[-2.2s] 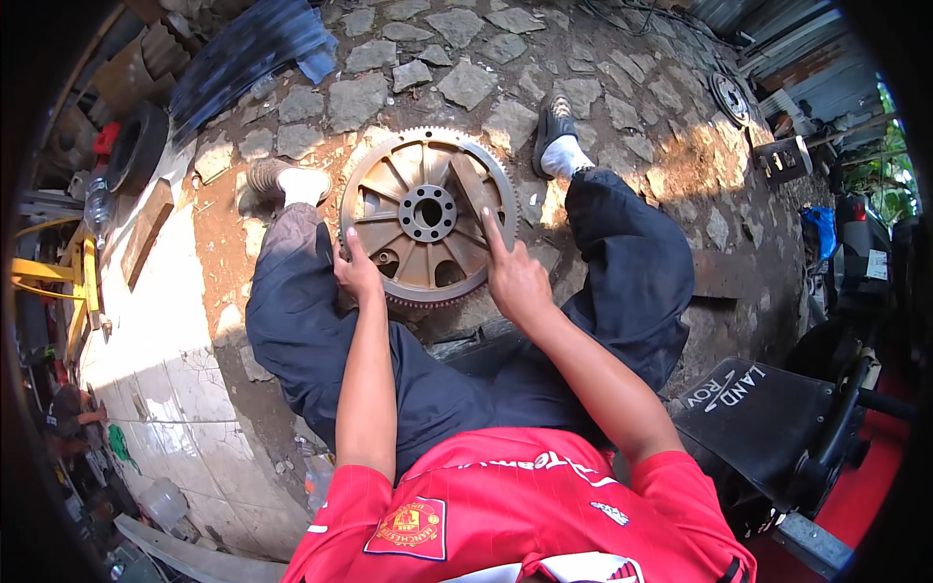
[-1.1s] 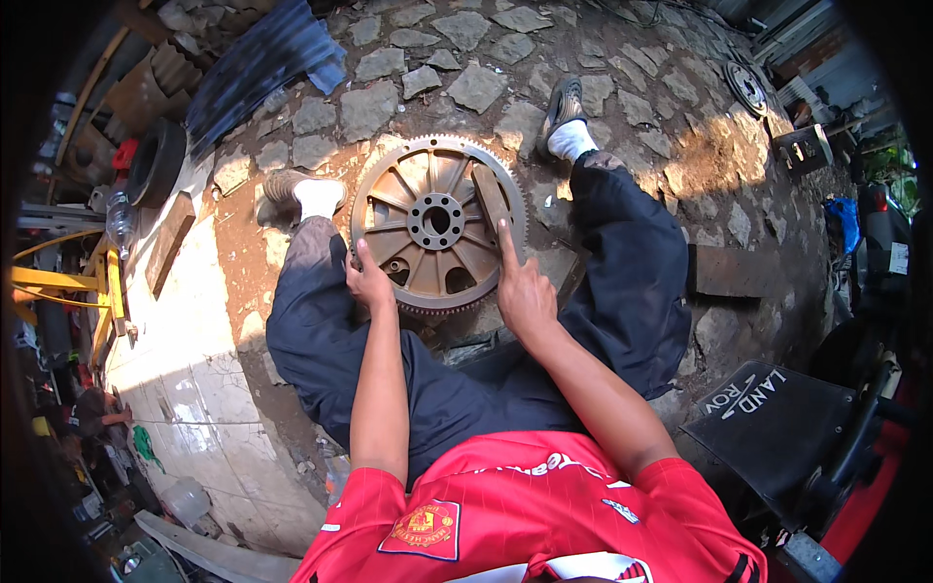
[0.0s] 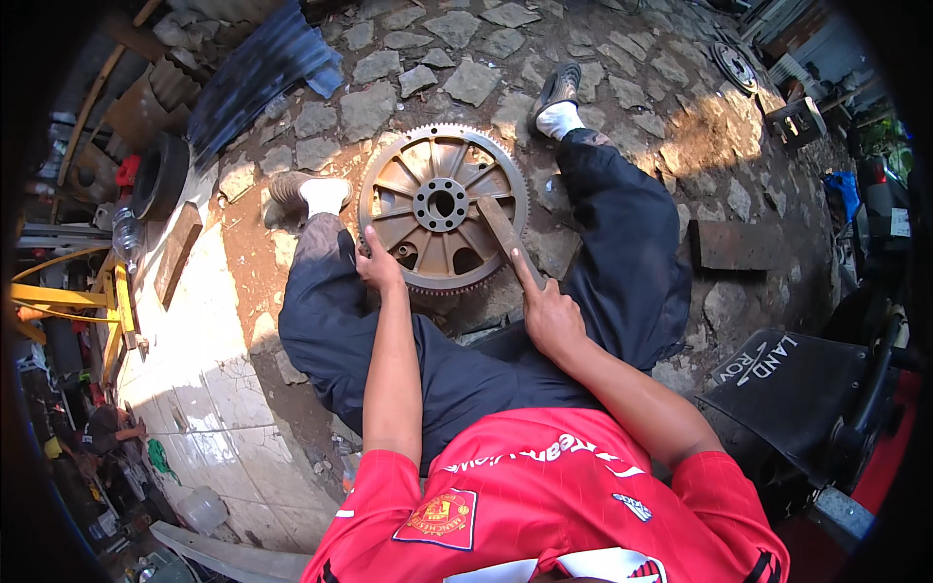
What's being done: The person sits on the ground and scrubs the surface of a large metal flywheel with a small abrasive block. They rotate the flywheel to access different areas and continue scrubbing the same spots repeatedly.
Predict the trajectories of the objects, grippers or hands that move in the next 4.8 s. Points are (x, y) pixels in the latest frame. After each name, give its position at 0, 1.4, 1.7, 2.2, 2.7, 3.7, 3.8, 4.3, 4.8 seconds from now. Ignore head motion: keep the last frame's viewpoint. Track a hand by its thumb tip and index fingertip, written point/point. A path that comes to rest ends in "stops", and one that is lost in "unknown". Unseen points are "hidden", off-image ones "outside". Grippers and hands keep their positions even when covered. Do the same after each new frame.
wooden wire brush: (504, 236) (474, 189) (460, 215) (466, 185) (464, 165) (450, 229) (457, 237) (426, 244) (407, 220)
left hand: (366, 227)/(364, 240) (363, 224)/(359, 236) (361, 228)/(359, 240) (367, 219)/(364, 232) (368, 222)/(363, 235) (366, 229)/(365, 239) (361, 230)/(363, 239) (352, 242)/(368, 245) (355, 230)/(372, 234)
right hand: (527, 297)/(518, 248) (489, 246)/(490, 197) (501, 279)/(476, 233) (502, 240)/(478, 194) (499, 217)/(475, 175) (501, 279)/(466, 240) (514, 286)/(475, 250) (490, 280)/(442, 250) (463, 255)/(422, 221)

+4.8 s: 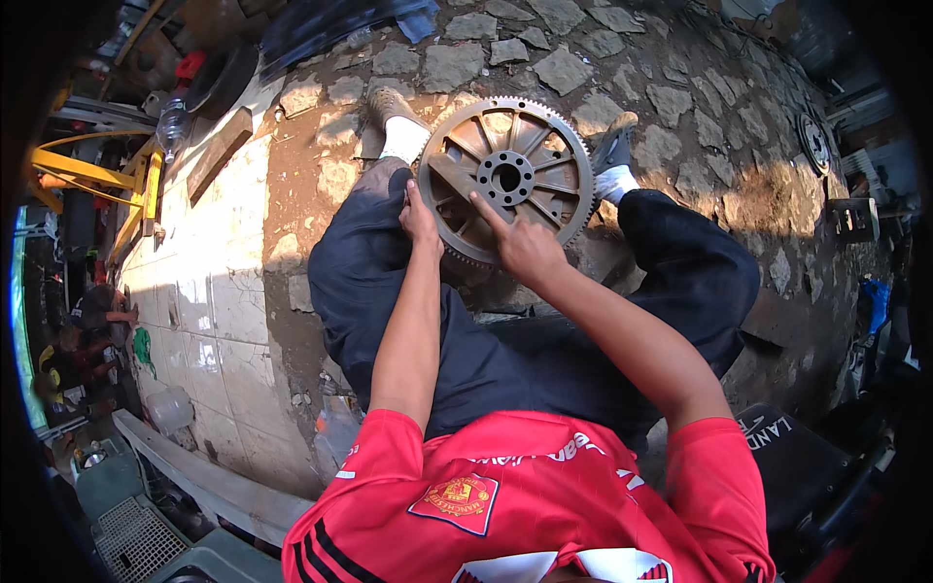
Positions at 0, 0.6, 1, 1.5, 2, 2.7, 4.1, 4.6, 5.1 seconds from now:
toothed metal flywheel: (504, 179) (506, 177) (511, 177) (509, 180) (504, 182) (515, 187) stops
wooden wire brush: (464, 185) (461, 214) (512, 214) (500, 207) (489, 198) (469, 113) (494, 114) (506, 125) (546, 134)
left hand: (406, 180)/(420, 189) (406, 176)/(420, 189) (411, 174)/(425, 187) (411, 177)/(424, 192) (408, 181)/(421, 194) (418, 185)/(437, 205) stops
right hand: (508, 236)/(479, 190) (505, 270)/(477, 226) (552, 273)/(528, 229) (538, 269)/(512, 223) (517, 265)/(503, 216) (479, 179)/(484, 130) (511, 176)/(508, 129) (525, 193)/(529, 140) (559, 204)/(568, 152)

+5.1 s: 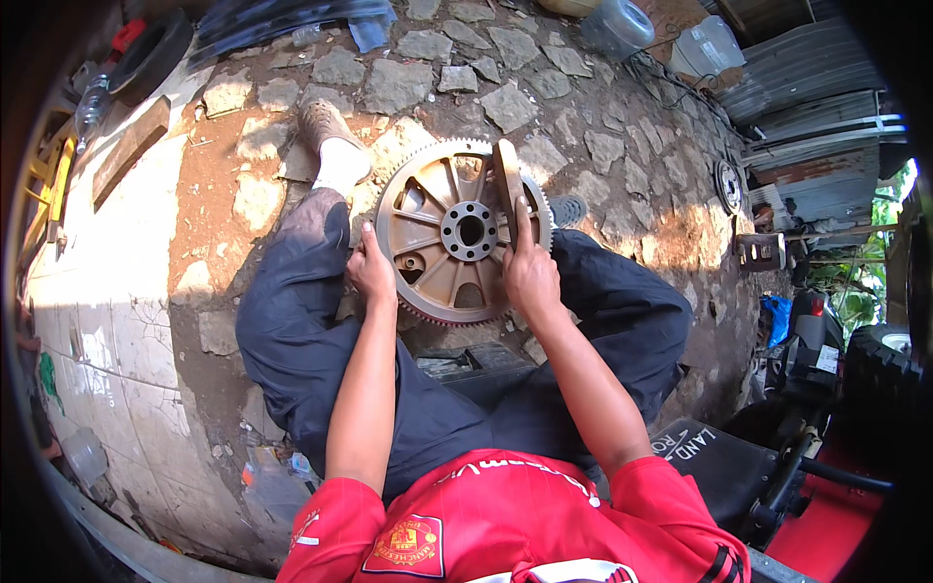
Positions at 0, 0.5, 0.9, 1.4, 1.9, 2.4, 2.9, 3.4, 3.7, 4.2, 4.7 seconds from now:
wooden wire brush: (510, 184) (531, 219) (611, 281) (526, 301) hidden hidden hidden hidden hidden hidden hidden
small piece of brown sandpaper: hidden hidden hidden hidden (472, 314) (489, 304) (481, 303) stops
left hand: (364, 220)/(377, 241) (364, 221)/(375, 242) (379, 224)/(362, 204) (438, 280)/(446, 264) (473, 324)/(471, 304) (479, 306)/(482, 301) (469, 293)/(467, 293) (470, 305)/(471, 295) (464, 298)/(465, 291) (468, 295)/(463, 285) (480, 298)/(478, 281)
right hand: (513, 256)/(531, 206) (521, 285)/(545, 238) (586, 320)/(616, 293) (516, 322)/(537, 290) (478, 312)/(475, 296) (493, 300)/(492, 279) (485, 310)/(492, 277) (485, 299)/(491, 281) (485, 298)/(493, 267) (480, 296)/(487, 265) (480, 308)/(483, 268)

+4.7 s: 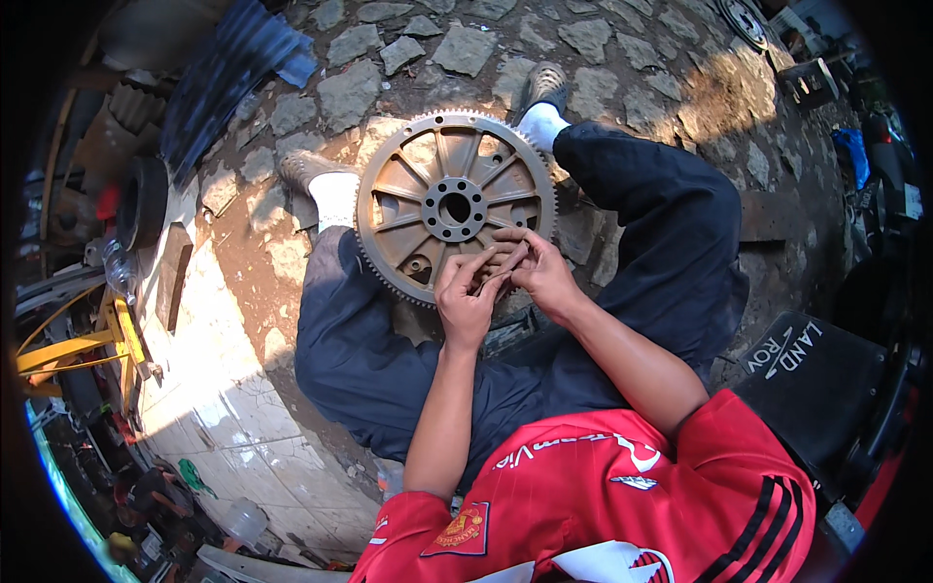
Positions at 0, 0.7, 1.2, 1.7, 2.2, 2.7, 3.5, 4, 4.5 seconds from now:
small piece of brown sandpaper: (501, 264) (476, 267) (483, 268) (488, 264) (482, 276) (483, 264) (479, 263) (495, 252) (481, 243)
left hand: (498, 267)/(488, 251) (460, 262)/(460, 257) (466, 262)/(466, 256) (462, 267)/(464, 256) (452, 267)/(461, 256) (475, 265)/(462, 257) (476, 262)/(471, 247) (503, 271)/(498, 245) (375, 265)/(374, 251)
right hand: (503, 276)/(494, 232) (497, 269)/(490, 244) (495, 268)/(492, 248) (510, 254)/(503, 248) (512, 267)/(492, 261) (506, 261)/(495, 251) (503, 263)/(498, 251) (503, 258)/(501, 235) (481, 248)/(476, 235)

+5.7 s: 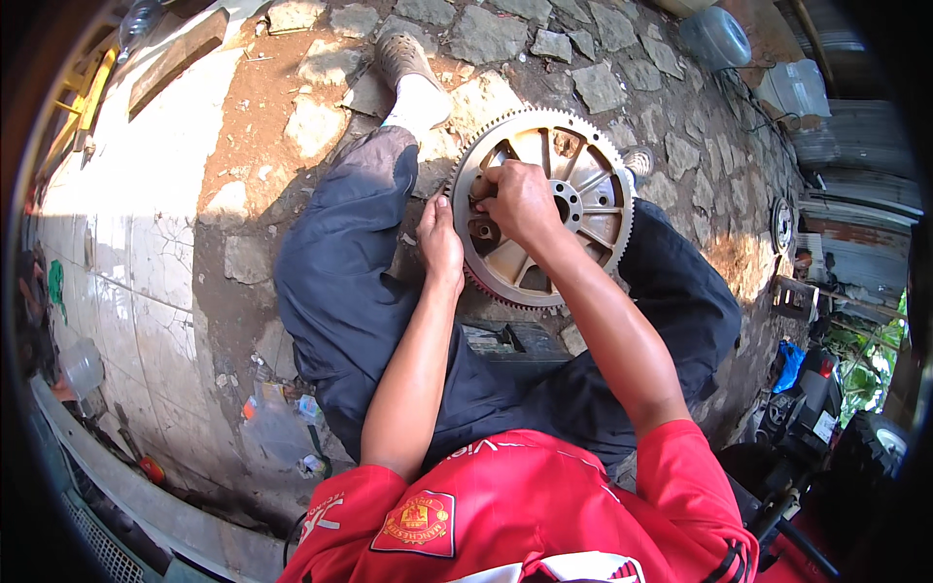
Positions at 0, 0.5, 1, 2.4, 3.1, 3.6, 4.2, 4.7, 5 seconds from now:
small piece of brown sandpaper: (480, 191) (516, 188) (482, 212) (486, 207) (482, 196) (494, 206) (494, 199) stops
right hand: (489, 198)/(488, 186) (510, 198)/(516, 185) (480, 223)/(482, 199) (473, 260)/(493, 196) (475, 255)/(489, 195) (486, 263)/(498, 201) (463, 267)/(495, 198) (479, 253)/(508, 193) (461, 256)/(504, 190)

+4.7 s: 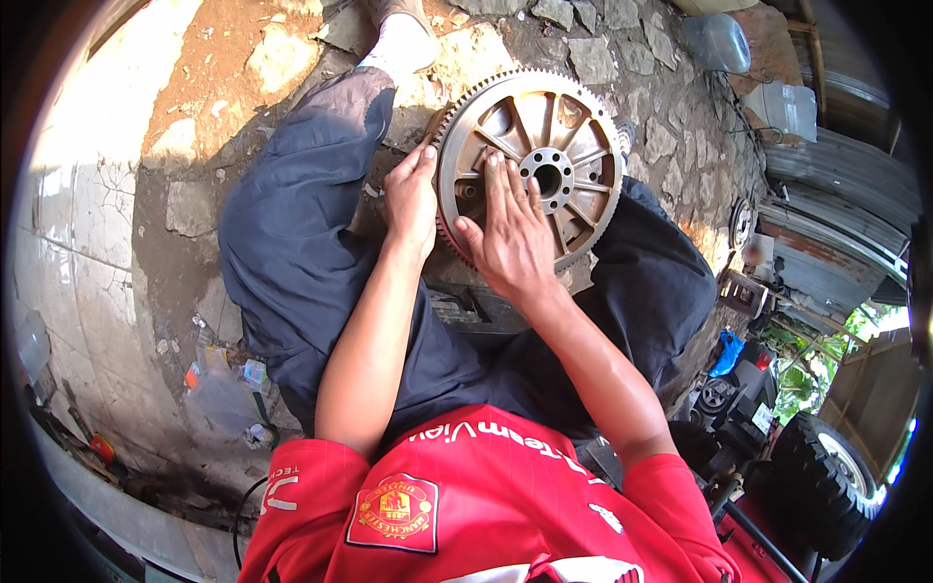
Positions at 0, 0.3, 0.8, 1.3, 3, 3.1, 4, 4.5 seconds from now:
small piece of brown sandpaper: (487, 159) (486, 153) (487, 159) (480, 161) (487, 182) (474, 181) (478, 165) (476, 165)
right hand: (458, 217)/(500, 155) (439, 218)/(494, 151) (442, 218)/(500, 155) (475, 175)/(484, 142) (492, 183)/(489, 176) (486, 183)/(483, 176) (472, 171)/(483, 161) (476, 174)/(476, 158)

